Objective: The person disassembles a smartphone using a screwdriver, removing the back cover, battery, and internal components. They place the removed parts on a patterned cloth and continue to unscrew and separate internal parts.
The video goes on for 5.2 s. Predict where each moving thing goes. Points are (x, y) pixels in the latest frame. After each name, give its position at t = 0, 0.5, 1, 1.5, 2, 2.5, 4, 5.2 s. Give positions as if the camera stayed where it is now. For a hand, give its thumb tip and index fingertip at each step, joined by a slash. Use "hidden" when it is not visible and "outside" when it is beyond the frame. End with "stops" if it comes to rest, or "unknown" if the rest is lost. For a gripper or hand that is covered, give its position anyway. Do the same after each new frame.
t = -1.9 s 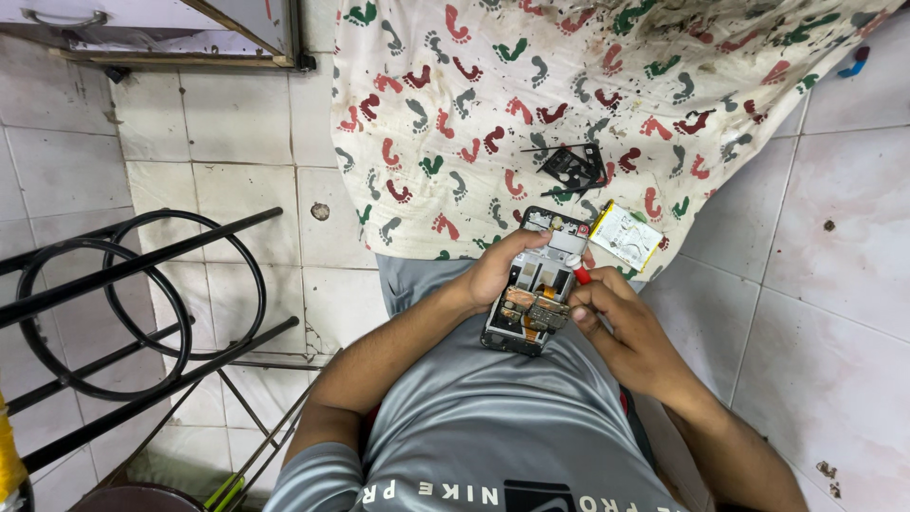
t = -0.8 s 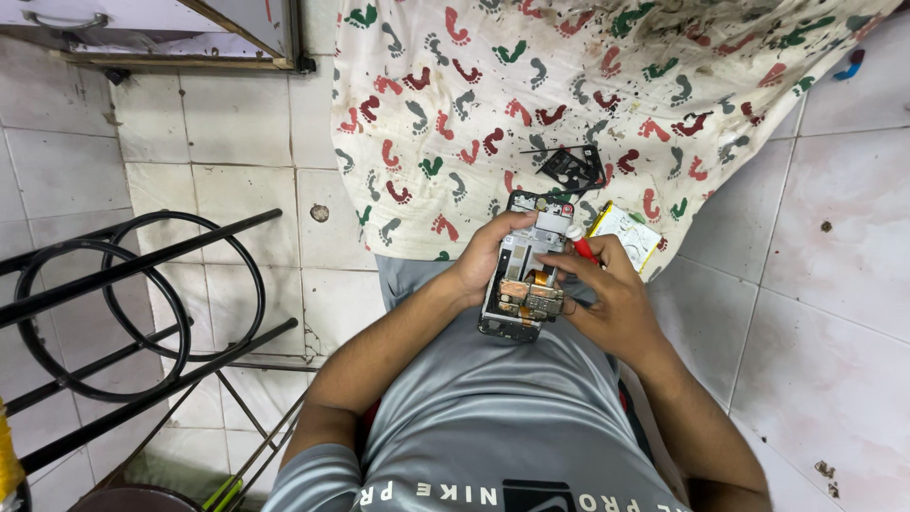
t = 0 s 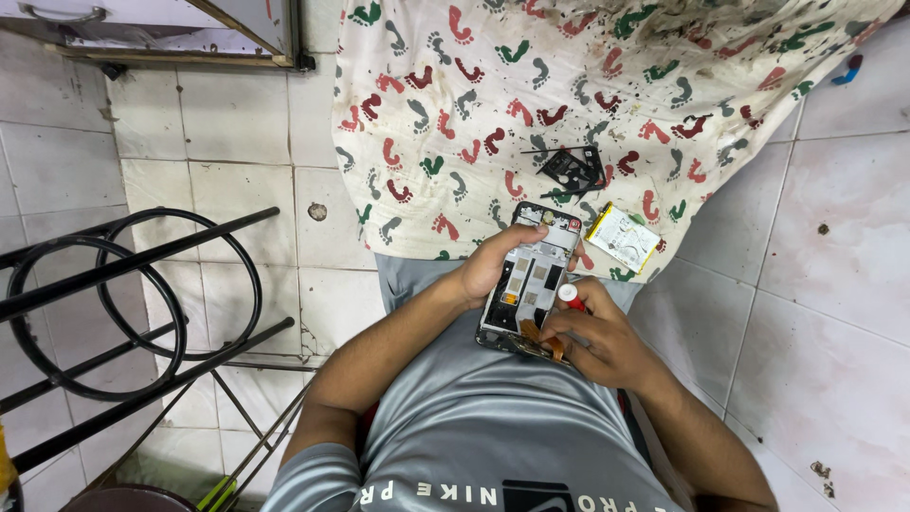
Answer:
opened smartphone chassis: (529, 279) (530, 277) (560, 195) (554, 194) (528, 202) (517, 198) (507, 195) (508, 190)
red and yellow screwdriver: (576, 306) (578, 303) (611, 214) (622, 188) (630, 208) (624, 256) (542, 235) (529, 238)
phone motherboard with orange flex cable: (542, 347) (548, 348) (572, 265) (564, 241) (529, 197) (520, 192) (521, 190) (555, 201)
small black speaker cover: (498, 341) (502, 341) (530, 266) (531, 262) (513, 264) (517, 262) (516, 259) hidden
left hand: (540, 228)/(580, 241) (546, 227)/(585, 245) (579, 137)/(619, 164) (562, 129)/(610, 156) (520, 132)/(571, 154) (492, 129)/(559, 150) (486, 132)/(533, 145) (491, 156)/(525, 137)
right hand: (565, 340)/(547, 333) (577, 339)/(551, 336) (584, 258)/(578, 250) (581, 229)/(575, 208) (573, 242)/(582, 200) (611, 270)/(604, 234) (527, 283)/(524, 245) (514, 281)/(519, 259)

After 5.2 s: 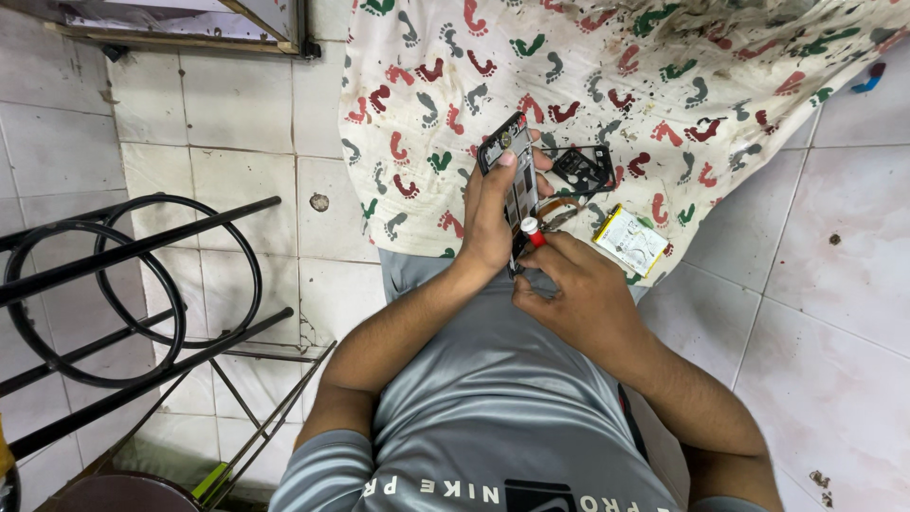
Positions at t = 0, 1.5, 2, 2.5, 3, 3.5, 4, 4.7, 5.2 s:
opened smartphone chassis: (518, 191) (484, 152) (492, 163) (503, 169) (493, 173) (501, 192) (506, 189) (470, 158) (486, 172)
red and yellow screwdriver: (537, 240) (600, 224) (558, 204) (621, 191) (598, 235) (586, 222) (579, 226) (621, 203) (572, 232)
phone motherboard with orange flex cable: (566, 203) (555, 200) (559, 179) (564, 158) (557, 166) (556, 161) (545, 153) (531, 142) (546, 163)
small black speaker cover: hidden (515, 221) (517, 216) (518, 231) (526, 249) (525, 258) (538, 274) (570, 199) (575, 199)
left hand: (503, 155)/(537, 136) (435, 99)/(505, 82) (445, 112)/(504, 105) (463, 105)/(531, 107) (431, 125)/(499, 98) (454, 157)/(537, 137) (469, 163)/(548, 135) (419, 120)/(483, 88) (437, 121)/(507, 105)
right hand: (520, 284)/(527, 262) (569, 243)/(567, 222) (552, 224)/(545, 185) (607, 219)/(597, 191) (551, 260)/(563, 232) (531, 266)/(564, 236) (550, 268)/(573, 254) (585, 229)/(597, 216) (530, 260)/(534, 229)

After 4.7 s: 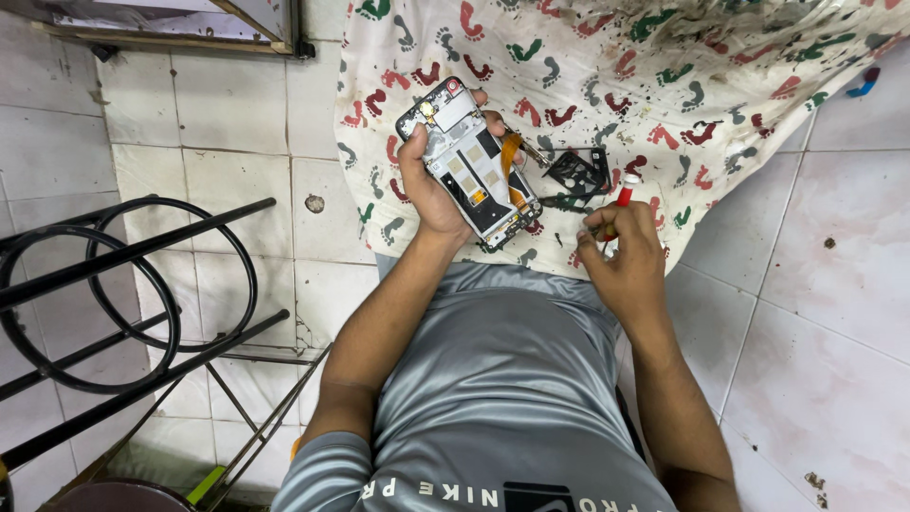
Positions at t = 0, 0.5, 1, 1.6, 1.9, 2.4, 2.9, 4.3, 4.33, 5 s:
opened smartphone chassis: (468, 165) (484, 179) (489, 182) (487, 181) (486, 180) (490, 181) (486, 179) (462, 201) stops
red and yellow screwdriver: (619, 209) (570, 239) (542, 258) (515, 249) (518, 250) (517, 253) (507, 253) (619, 283) (619, 281) (608, 266)
phone motherboard with orange flex cable: (529, 149) (544, 170) (548, 181) (540, 182) (538, 181) (543, 183) (538, 186) (540, 178) stops
left hand: (417, 128)/(481, 95) (436, 128)/(505, 113) (452, 125)/(512, 124) (458, 122)/(505, 137) (453, 120)/(502, 132) (462, 122)/(510, 136) (459, 120)/(508, 135) (382, 183)/(472, 135) (384, 184)/(472, 136) (395, 181)/(479, 136)
right hand: (583, 234)/(594, 222) (528, 266)/(532, 236) (534, 262)/(537, 260) (529, 255)/(539, 250) (523, 254)/(539, 253) (524, 254)/(540, 255) (523, 258)/(539, 259) (585, 283)/(695, 276) (584, 281)/(692, 273) (574, 273)/(671, 248)

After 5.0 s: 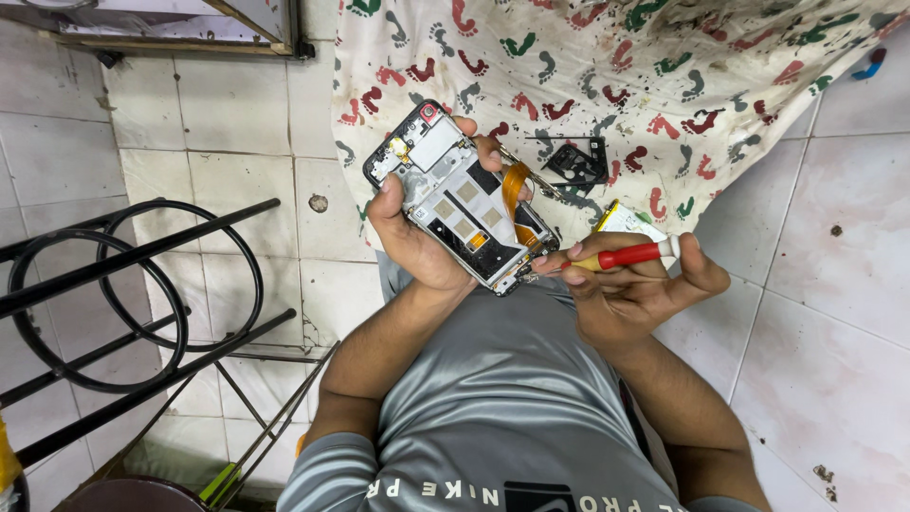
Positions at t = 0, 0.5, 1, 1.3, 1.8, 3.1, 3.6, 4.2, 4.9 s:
opened smartphone chassis: (459, 198) (463, 193) (461, 219) (509, 221) (566, 274) (538, 266) (533, 270) (535, 280) (544, 294)
red and yellow screwdriver: (606, 260) (604, 255) (566, 251) (579, 267) (636, 221) (584, 198) (604, 215) (638, 222) (625, 225)
phone motherboard with orange flex cable: (529, 172) (532, 171) (512, 168) (549, 160) hidden (511, 318) (518, 321) (515, 332) (519, 337)
left hand: (384, 179)/(469, 130) (389, 175)/(473, 130) (373, 222)/(438, 153) (420, 229)/(466, 167) (563, 277)/(592, 232) (516, 186)/(590, 235) (504, 210)/(564, 251) (502, 220)/(579, 264) (521, 254)/(586, 246)
right hand: (571, 268)/(669, 240) (571, 260)/(672, 229) (574, 267)/(553, 244) (583, 255)/(569, 235) (631, 269)/(636, 269) (580, 239)/(578, 224) (550, 239)/(555, 218) (568, 251)/(590, 220) (569, 279)/(588, 246)

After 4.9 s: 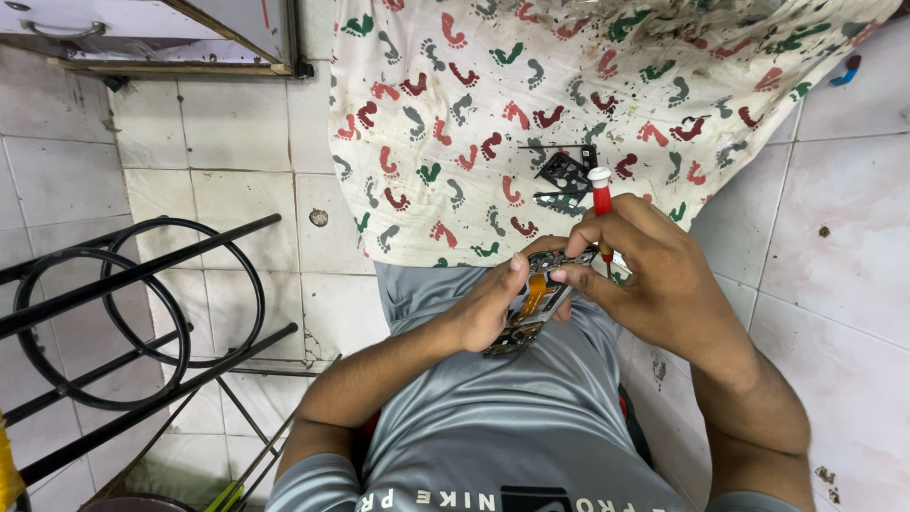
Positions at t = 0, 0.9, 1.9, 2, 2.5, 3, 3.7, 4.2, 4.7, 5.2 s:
opened smartphone chassis: (536, 296) (538, 297) (530, 294) (517, 281) (480, 258) (485, 250) (474, 254) (490, 294) (501, 332) (506, 345)
red and yellow screwdriver: (604, 222) (595, 219) (585, 209) (577, 217) (538, 255) (538, 255) (533, 244) (583, 225) (662, 327) (624, 325)
phone motherboard with orange flex cable: (513, 338) (518, 334) (504, 350) (496, 339) (473, 316) (484, 308) (491, 307) (505, 355) (506, 399) (503, 410)
left hand: (512, 256)/(577, 249) (519, 256)/(581, 273) (498, 225)/(583, 261) (481, 211)/(570, 240) (429, 189)/(522, 193) (437, 179)/(515, 168) (412, 192)/(478, 173) (431, 220)/(528, 209) (455, 244)/(546, 264) (464, 255)/(557, 285)
right hand: (559, 280)/(576, 247) (563, 280)/(579, 252) (586, 249)/(568, 226) (562, 268)/(548, 237) (604, 186)/(606, 171) (602, 103)/(600, 91) (533, 261)/(535, 240) (581, 240)/(615, 186) (650, 322)/(701, 314) (615, 330)/(638, 307)

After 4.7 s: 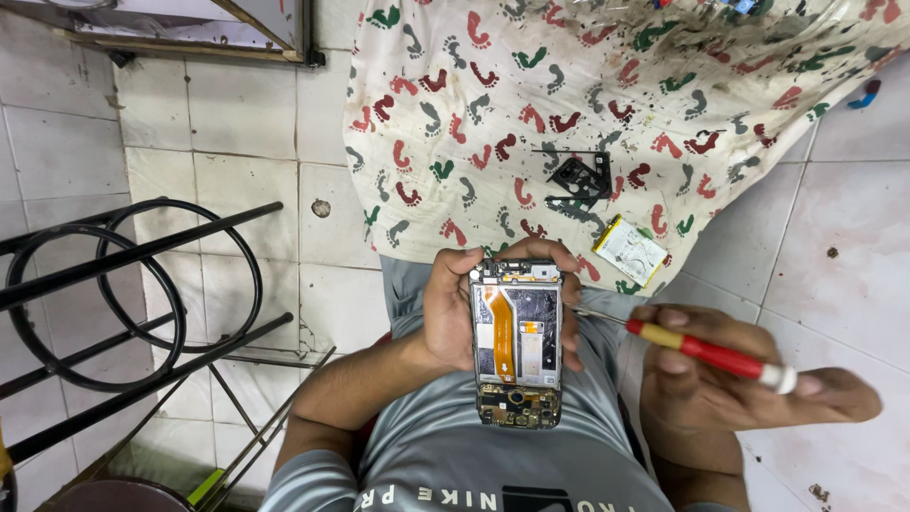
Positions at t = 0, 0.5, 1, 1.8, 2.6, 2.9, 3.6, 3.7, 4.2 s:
opened smartphone chassis: (516, 338) (520, 352) (514, 349) (514, 348) (528, 359) (528, 354) (541, 340) (535, 340) (543, 343)
red and yellow screwdriver: (680, 343) (641, 339) (636, 342) (634, 327) (656, 343) (634, 350) (630, 289) (622, 287) (620, 290)
left hand: (474, 246)/(565, 272) (482, 258)/(575, 294) (482, 265)/(560, 307) (485, 264)/(563, 302) (502, 270)/(583, 309) (500, 260)/(581, 298) (521, 274)/(525, 263) (522, 284)/(508, 262) (528, 302)/(509, 282)
right hand: (666, 336)/(719, 332) (630, 342)/(655, 321) (617, 339)/(618, 313) (631, 341)/(638, 308) (645, 349)/(721, 349) (621, 355)/(623, 337) (635, 294)/(701, 290) (632, 286)/(691, 280) (633, 288)/(678, 262)

